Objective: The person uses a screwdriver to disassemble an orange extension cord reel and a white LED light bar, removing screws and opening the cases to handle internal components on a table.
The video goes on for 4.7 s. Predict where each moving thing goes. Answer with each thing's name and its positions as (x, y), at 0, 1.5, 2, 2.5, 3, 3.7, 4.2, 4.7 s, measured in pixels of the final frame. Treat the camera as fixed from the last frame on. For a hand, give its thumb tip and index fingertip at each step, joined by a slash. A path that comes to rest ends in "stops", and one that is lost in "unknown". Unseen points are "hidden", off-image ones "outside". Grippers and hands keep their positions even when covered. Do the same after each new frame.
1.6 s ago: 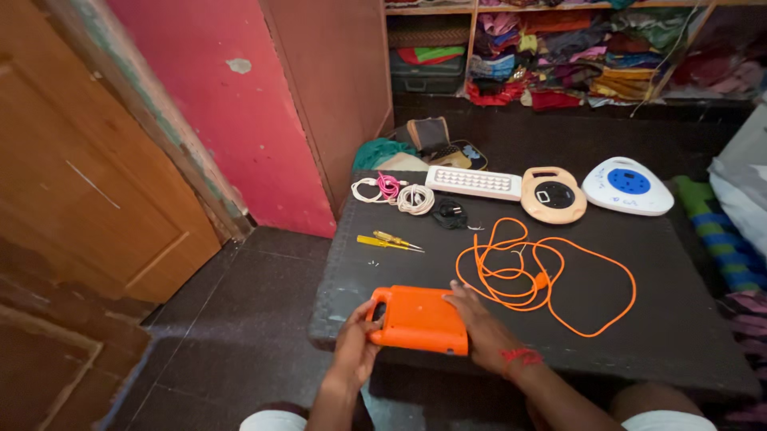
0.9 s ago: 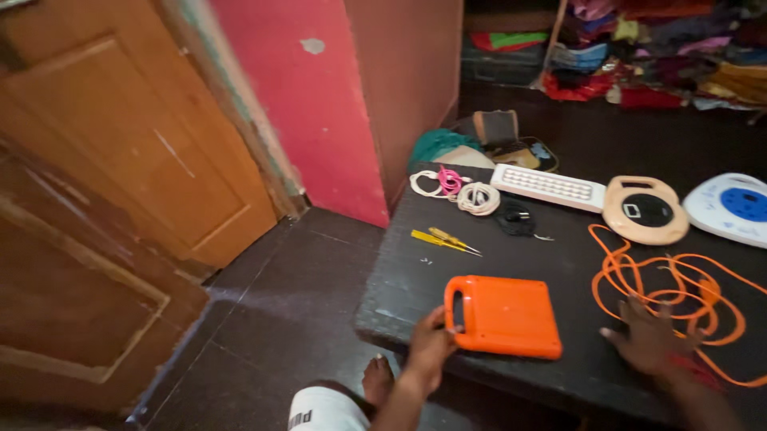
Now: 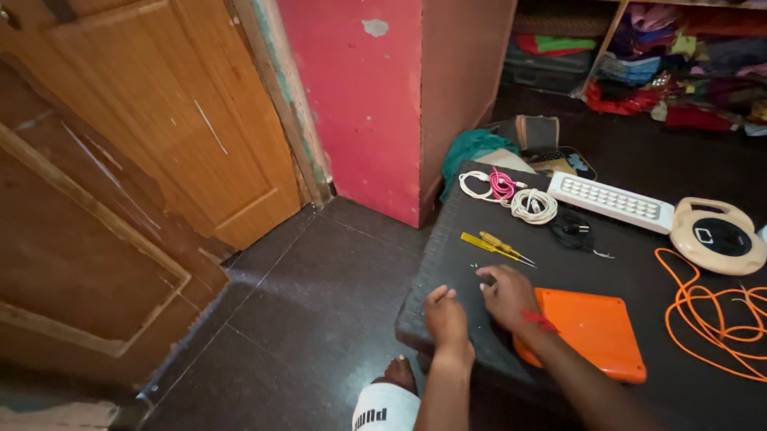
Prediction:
large yellow screwdriver: (491, 248) (514, 235) (608, 320) (591, 311) (607, 322) (619, 311) (616, 315) (614, 315)
small silver screw: (473, 265) (473, 265) (473, 265) (473, 265) (473, 265) (473, 265) (473, 265) (488, 275)
left hand: (451, 298)/(447, 286) (443, 300)/(446, 284) (465, 304)/(456, 284) (465, 289)/(463, 270) (465, 280)/(464, 274) (506, 293)/(504, 291) (467, 277)/(473, 265) (481, 273)/(485, 267)
right hand: (482, 287)/(480, 273) (524, 246)/(522, 236) (613, 310)/(608, 309) (605, 310)/(598, 292) (609, 317)/(612, 297) (629, 305)/(621, 290) (619, 306)/(623, 293) (617, 308)/(616, 292)

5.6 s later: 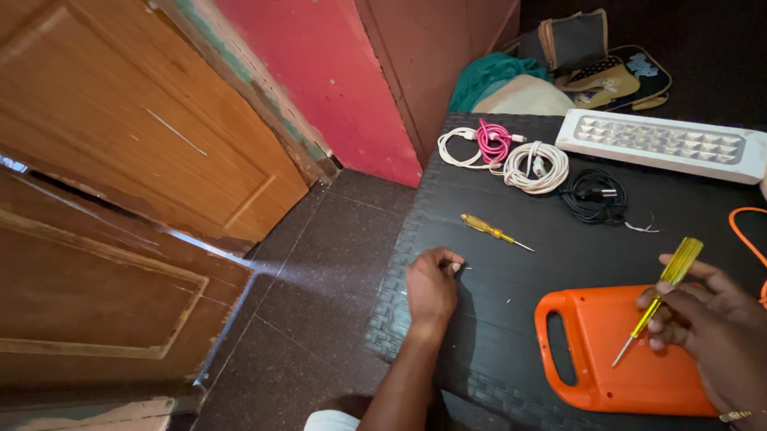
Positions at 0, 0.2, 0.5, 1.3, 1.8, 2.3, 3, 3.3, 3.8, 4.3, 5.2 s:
large yellow screwdriver: (660, 297) (660, 297) (655, 298) (684, 293) (702, 316) (684, 318) (652, 315) (651, 314) (649, 310) (626, 307) (647, 310)
left hand: (456, 262)/(456, 258) (460, 260)/(458, 258) (474, 265)/(471, 260) (470, 271)/(471, 263) (461, 260)/(463, 251) (504, 280)/(501, 272) (509, 285)/(513, 275) (520, 286)/(520, 276) (519, 289)/(522, 279) (556, 298)/(557, 296) (592, 326)/(594, 333)
right hand: (665, 287)/(667, 263) (664, 287)/(666, 266) (660, 290)/(658, 267) (696, 286)/(691, 263) (681, 282)/(654, 284) (647, 294)/(634, 300) (615, 306)/(605, 306) (618, 309)/(606, 309) (615, 305)/(603, 306) (594, 311)/(581, 301) (608, 321)/(597, 316)

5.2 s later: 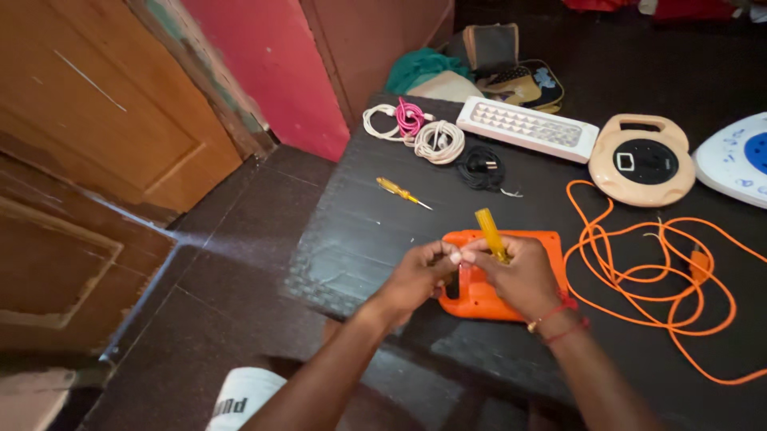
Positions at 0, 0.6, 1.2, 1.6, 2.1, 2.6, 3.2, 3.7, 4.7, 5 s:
orange extension cord reel case: (503, 275) (515, 281) (520, 280) (524, 276) (527, 278) (526, 277) (530, 278) stops
large yellow screwdriver: (496, 245) (465, 261) (474, 265) (461, 270) stops
left hand: (458, 259)/(460, 266) (453, 256)/(440, 240) (452, 259)/(454, 254) (447, 265)/(455, 254) (451, 265)/(456, 255) (451, 265)/(458, 257) (452, 270)/(459, 264) stops
right hand: (469, 255)/(464, 253) (451, 271)/(451, 267) (455, 274)/(455, 268) (459, 275)/(457, 269) (455, 277)/(452, 271) (454, 277)/(454, 274) (455, 276)/(458, 274) (456, 279)/(459, 272) (462, 281)/(468, 278) (453, 283)/(460, 272)

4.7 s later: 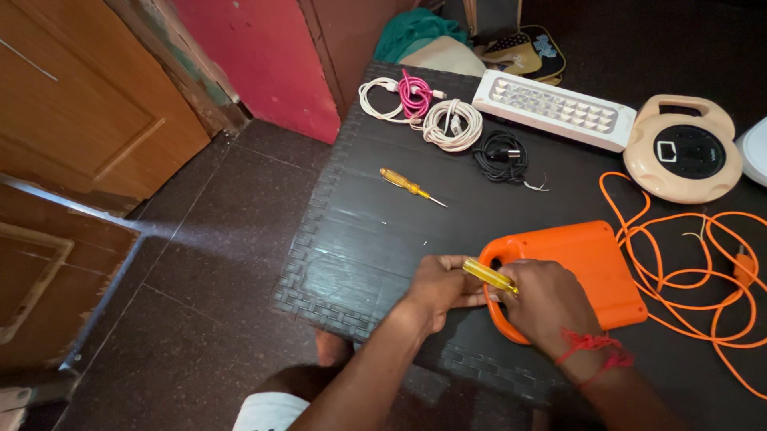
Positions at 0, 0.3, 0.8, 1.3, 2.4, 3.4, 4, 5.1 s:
large yellow screwdriver: (495, 278) (500, 278) (543, 253) (537, 244) (535, 244) (539, 243) (532, 251) (521, 268)
left hand: (479, 275)/(485, 268) (481, 276)/(486, 268) (483, 289)/(482, 266) stops
right hand: (495, 290)/(502, 286) (487, 294)/(494, 280) (547, 230)/(523, 227) (551, 232)/(554, 191) (548, 237)/(545, 208) (547, 236)/(550, 211) (532, 249)/(551, 222) (530, 262)/(527, 226)

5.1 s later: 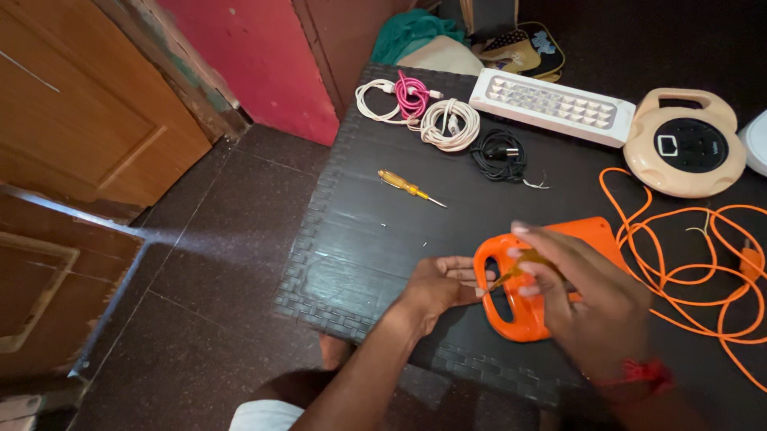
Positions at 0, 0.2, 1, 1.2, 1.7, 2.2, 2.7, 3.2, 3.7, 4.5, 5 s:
large yellow screwdriver: (520, 267) (528, 271) (517, 282) (523, 273) (515, 270) (514, 275) (508, 277) (525, 269) (533, 281) (532, 273) (519, 265)
left hand: (480, 287)/(481, 265) (481, 280)/(482, 266) (478, 268)/(482, 268) (478, 267)/(480, 268) (478, 267)/(482, 267) (480, 267)/(484, 268) stops
right hand: (529, 261)/(525, 225) (518, 272)/(530, 231) (516, 282)/(517, 245) (524, 278)/(530, 230) (529, 272)/(521, 228) (524, 274)/(507, 229) (521, 279)/(503, 242) (510, 280)/(513, 225) (511, 280)/(538, 270) (512, 274)/(547, 263) (529, 268)/(514, 225)

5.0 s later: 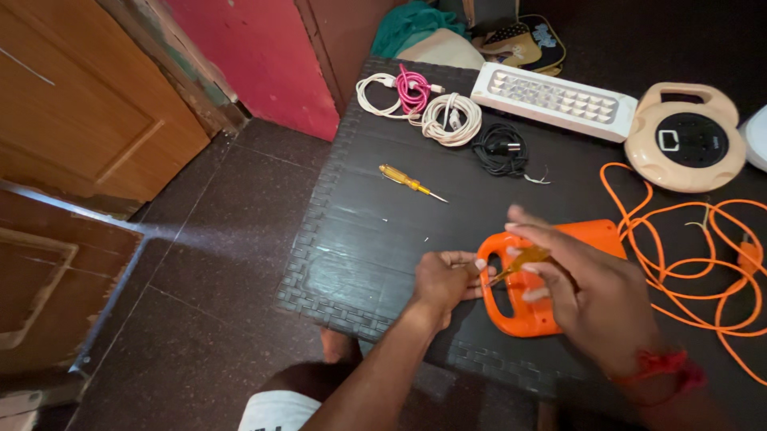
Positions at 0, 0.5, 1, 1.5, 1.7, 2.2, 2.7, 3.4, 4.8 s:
large yellow screwdriver: (521, 262) (522, 271) (514, 268) (526, 263) (527, 269) (518, 268) (528, 264) (566, 262) (364, 215)
left hand: (481, 259)/(484, 261) (478, 260)/(480, 261) (482, 261)/(483, 262) (480, 261)/(483, 261) (481, 261)/(484, 262) (480, 263)/(482, 263) (480, 260)/(483, 261) (489, 262)/(487, 258) (362, 225)/(356, 220)
right hand: (531, 265)/(516, 222) (498, 271)/(531, 257) (540, 263)/(514, 221) (526, 264)/(538, 242) (513, 270)/(549, 268) (525, 272)/(517, 227) (521, 265)/(538, 245) (585, 221)/(593, 231) (432, 230)/(433, 226)

